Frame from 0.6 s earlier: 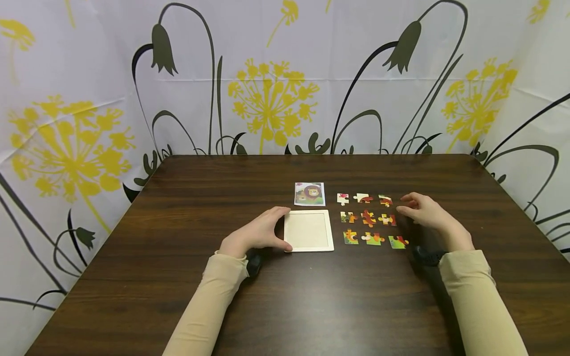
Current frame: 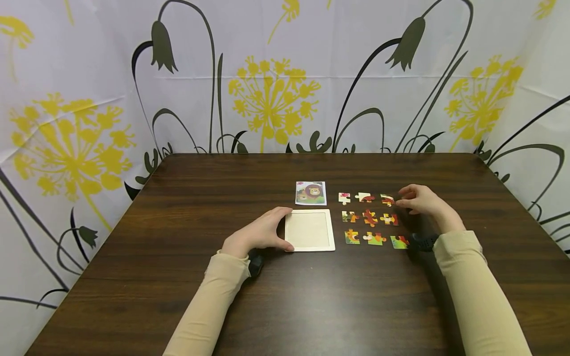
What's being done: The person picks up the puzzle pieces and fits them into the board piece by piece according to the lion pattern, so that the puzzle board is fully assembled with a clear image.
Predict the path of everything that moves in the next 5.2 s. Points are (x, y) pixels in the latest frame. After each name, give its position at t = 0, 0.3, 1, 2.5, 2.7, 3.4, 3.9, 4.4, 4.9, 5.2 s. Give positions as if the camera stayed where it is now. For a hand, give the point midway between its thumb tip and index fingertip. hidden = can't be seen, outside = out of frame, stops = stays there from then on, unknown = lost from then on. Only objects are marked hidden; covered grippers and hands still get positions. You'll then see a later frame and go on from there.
cream and brown corner puzzle piece: (387, 200) (387, 200) (388, 199) (390, 201) (388, 201) (376, 199) (363, 198) (351, 202) (335, 213) (324, 216)
right hand: (384, 198) (381, 198) (375, 198) (376, 200) (375, 200) (363, 195) (350, 195) (339, 199) (321, 207) (312, 210)

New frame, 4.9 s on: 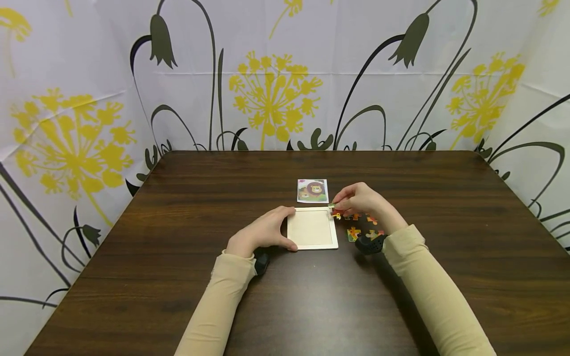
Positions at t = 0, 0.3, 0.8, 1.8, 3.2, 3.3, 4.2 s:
cream and brown corner puzzle piece: (337, 212) (326, 214) (321, 215) stops
right hand: (323, 205) (314, 208) (309, 210) (310, 213) (311, 219) (311, 218) (312, 213)

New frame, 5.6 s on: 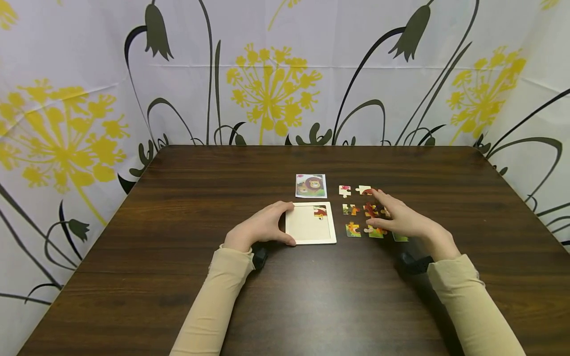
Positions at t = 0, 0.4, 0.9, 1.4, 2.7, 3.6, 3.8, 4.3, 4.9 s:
yellow and red lion face puzzle piece: (390, 212) (390, 212) (390, 212) (390, 212) (391, 212) (390, 212) (390, 210) (389, 205) (365, 201)
right hand: (356, 205) (371, 205) (375, 207) (380, 210) (382, 213) (381, 213) (381, 210) (376, 204) (354, 200)

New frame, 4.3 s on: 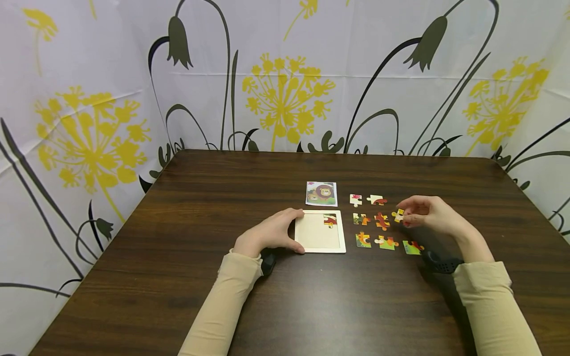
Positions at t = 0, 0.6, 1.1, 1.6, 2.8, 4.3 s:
yellow and red lion face puzzle piece: (400, 216) (375, 211) (356, 210) (339, 215) (329, 228) (328, 229)
right hand: (388, 214) (364, 209) (345, 207) (329, 212) (317, 224) (318, 229)

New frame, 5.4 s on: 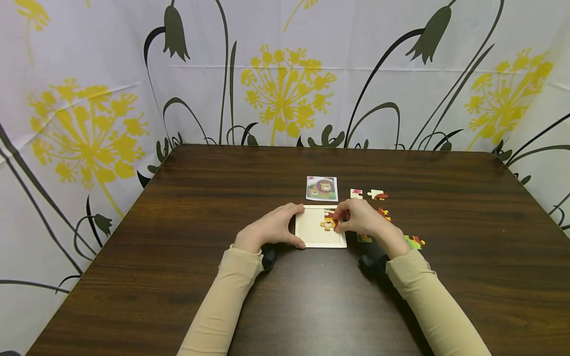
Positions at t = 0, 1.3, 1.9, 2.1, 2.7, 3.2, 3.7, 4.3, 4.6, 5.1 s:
right hand: (323, 225) (316, 226) (317, 225) (318, 225) (319, 224) (324, 219) (339, 218) (366, 221) (381, 223) (394, 228)

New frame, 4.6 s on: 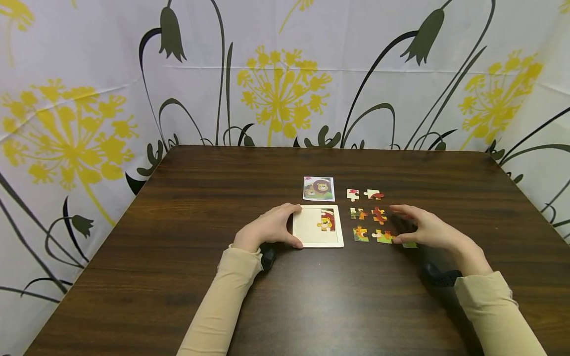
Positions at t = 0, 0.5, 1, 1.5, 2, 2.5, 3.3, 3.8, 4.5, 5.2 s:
green and orange corner puzzle piece: (410, 242) (410, 242) (410, 242) (410, 242) (413, 242) (413, 242) (413, 242) (404, 239) (361, 231) (344, 231)
right hand: (378, 223) (391, 227) (395, 235) (396, 241) (397, 240) (401, 243) (400, 241) (392, 235) (351, 225) (334, 225)

